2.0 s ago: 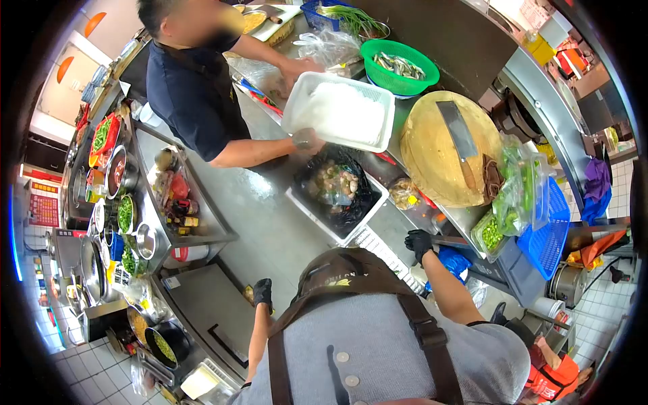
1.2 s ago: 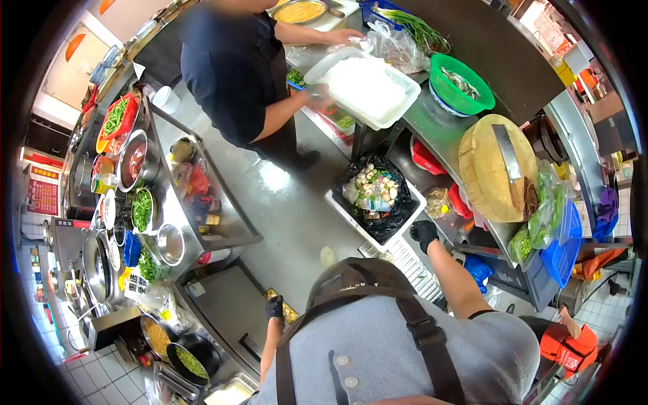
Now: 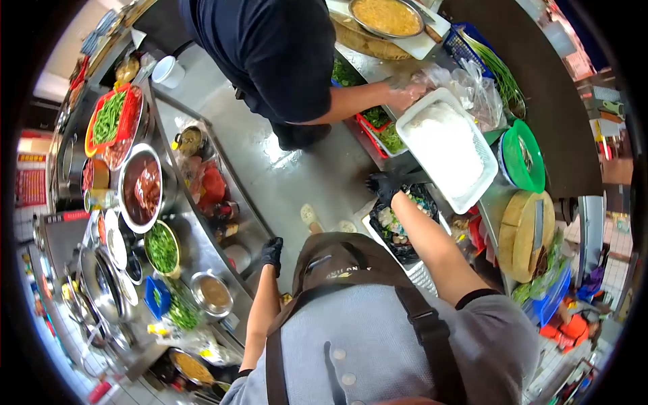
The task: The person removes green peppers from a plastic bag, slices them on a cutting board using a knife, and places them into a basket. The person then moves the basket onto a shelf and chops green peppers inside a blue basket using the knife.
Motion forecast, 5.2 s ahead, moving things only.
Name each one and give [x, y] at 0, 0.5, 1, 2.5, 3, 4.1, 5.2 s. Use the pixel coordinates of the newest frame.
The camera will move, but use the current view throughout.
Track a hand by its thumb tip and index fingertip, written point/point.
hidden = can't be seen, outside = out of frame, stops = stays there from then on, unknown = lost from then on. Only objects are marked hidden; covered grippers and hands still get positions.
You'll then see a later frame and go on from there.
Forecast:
blue basket of sliced green peppers: [346, 74] [346, 74] [346, 74] [353, 68] [356, 70] [341, 134] [485, 270]
left hand: [280, 239]/[279, 240] [263, 205]/[263, 205] [276, 168]/[275, 169] [300, 169]/[300, 169] [366, 121]/[355, 113] [301, 159]/[302, 158] [423, 288]/[434, 267]
right hand: [371, 174]/[370, 175] [351, 155]/[351, 155] [351, 106]/[349, 105] [360, 74]/[358, 73] [362, 73]/[360, 72] [363, 171]/[365, 172] [474, 366]/[478, 356]

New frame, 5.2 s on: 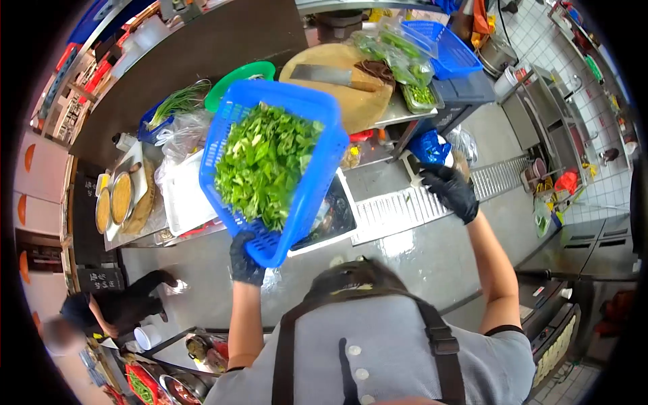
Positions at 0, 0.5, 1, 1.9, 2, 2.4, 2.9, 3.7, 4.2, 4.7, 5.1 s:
blue basket of sliced green peppers: [270, 167] [352, 93] [358, 76] [355, 65] stops
steel cleaver: [326, 75] [335, 68] [377, 17] [371, 47] [369, 48] [391, 63] [402, 52] [382, 103] [379, 139] [354, 91] [382, 46]
handful of long green peppers: hidden hidden hidden hidden hidden [414, 22] [406, 1] [398, 105] [365, 161] [354, 142] [359, 232]
left hand: [248, 237]/[252, 218] [350, 136]/[330, 130] [355, 102]/[337, 96] [355, 57]/[343, 52] [370, 44]/[360, 39] [417, 31]/[418, 29] [413, 6]/[407, 3] [403, 104]/[394, 101] [370, 166]/[363, 164] [355, 147]/[346, 146] [358, 225]/[351, 233]
right hand: [423, 177]/[418, 167] [368, 77]/[362, 69] [410, 43]/[406, 40] [398, 54]/[395, 53] [396, 54]/[394, 58] [404, 55]/[400, 58] [427, 58]/[421, 56] [438, 92]/[436, 89] [426, 124]/[425, 121] [417, 105]/[417, 100] [430, 73]/[433, 72]

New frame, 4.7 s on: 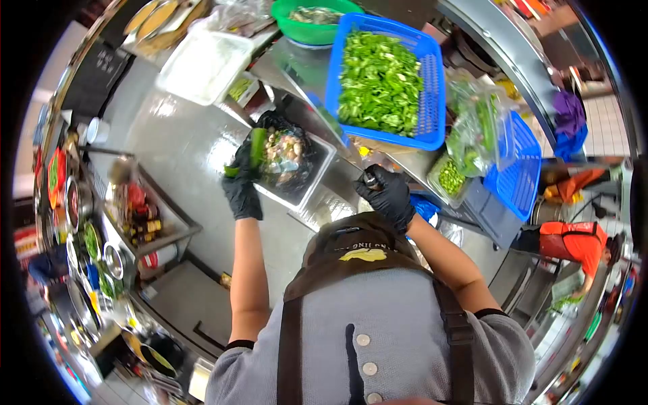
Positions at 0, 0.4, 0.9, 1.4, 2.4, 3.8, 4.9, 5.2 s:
steel cleaver: [316, 101] [427, 87] [403, 89] [417, 97] [425, 90] [402, 85] [393, 91] [391, 108]
handful of long green peppers: [253, 152] [247, 213] [370, 104] [400, 94] [400, 83] [426, 73] [422, 77] [419, 83]
left hand: [244, 158]/[243, 148] [251, 208]/[242, 208] [352, 106]/[355, 96] [391, 104]/[389, 95] [397, 107]/[394, 100] [418, 99]/[415, 88] [400, 87]/[412, 87] [389, 100]/[398, 98]
right hand: [357, 186]/[368, 180] [432, 173]/[438, 175] [442, 155]/[449, 151] [454, 149]/[454, 146] [452, 144]/[454, 142] [450, 143]/[456, 139] [449, 147]/[451, 143] [447, 144]/[449, 140]

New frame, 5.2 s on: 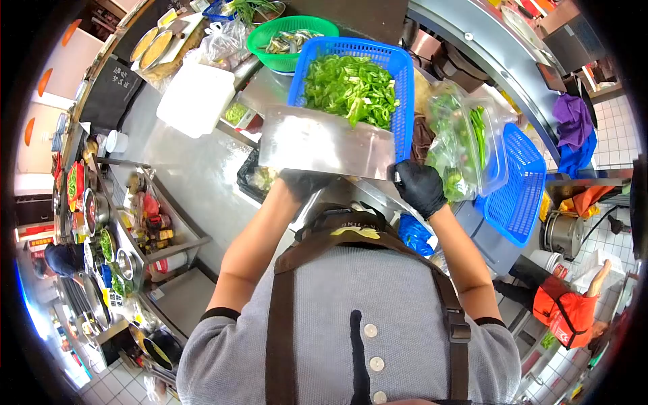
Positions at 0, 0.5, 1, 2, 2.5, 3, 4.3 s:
steel cleaver: [327, 143] [380, 74] [269, 82] [288, 140] [361, 100] [523, 181] [456, 120]
handful of long green peppers: [355, 111] [341, 140] [275, 159] [323, 107] hidden hidden hidden
left hand: [319, 135]/[332, 132] [329, 142]/[338, 133] [267, 172]/[268, 153] [304, 131]/[314, 127] [316, 112]/[317, 107] [454, 102]/[459, 97] [435, 111]/[434, 105]
right hand: [395, 175]/[397, 171] [382, 156]/[394, 148] [286, 149]/[294, 137] [362, 170]/[366, 168] [392, 167]/[402, 161] [476, 233]/[482, 237] [437, 193]/[444, 196]

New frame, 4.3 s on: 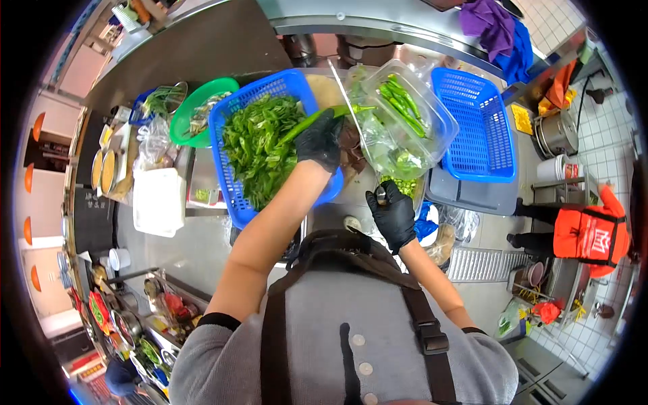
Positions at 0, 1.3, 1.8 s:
steel cleaver: [351, 113] [309, 111] [265, 133]
long green pepper: [316, 119] [242, 155] [236, 180]
left hand: [331, 116]/[330, 110] [269, 151]/[262, 140] [218, 183]/[237, 166]
right hand: [369, 194]/[380, 191] [332, 192]/[341, 190] [310, 197]/[317, 189]

